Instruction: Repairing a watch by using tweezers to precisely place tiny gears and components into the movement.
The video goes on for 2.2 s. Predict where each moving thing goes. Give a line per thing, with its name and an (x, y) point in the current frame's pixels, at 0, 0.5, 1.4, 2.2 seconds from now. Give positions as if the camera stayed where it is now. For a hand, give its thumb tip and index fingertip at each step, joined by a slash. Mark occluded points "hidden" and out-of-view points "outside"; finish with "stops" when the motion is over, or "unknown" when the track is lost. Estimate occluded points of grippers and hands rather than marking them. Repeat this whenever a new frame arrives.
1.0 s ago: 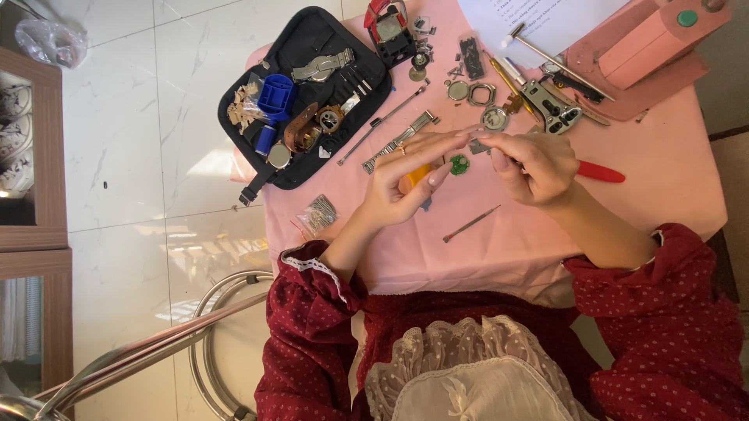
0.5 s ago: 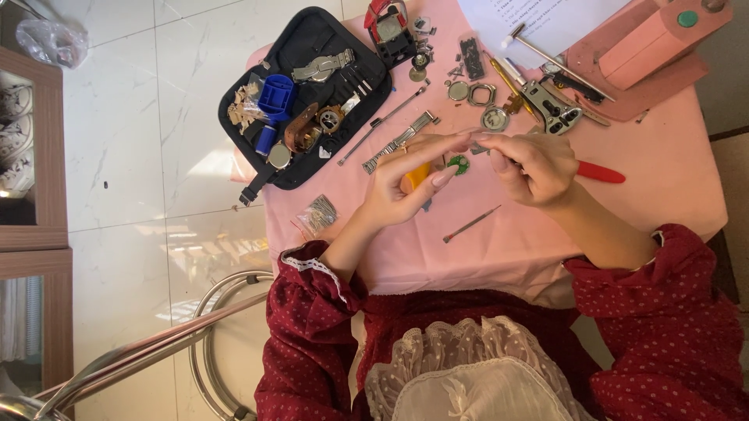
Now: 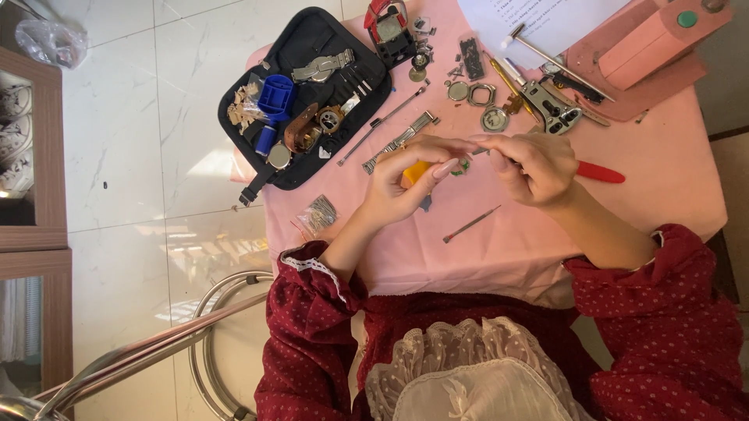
left hand: (453, 166)/(462, 167) (432, 149)/(435, 116) (405, 131)/(405, 86) (341, 137)/(404, 79)
right hand: (497, 151)/(484, 138) (552, 95)/(550, 131) (565, 93)/(558, 130) (567, 86)/(496, 67)

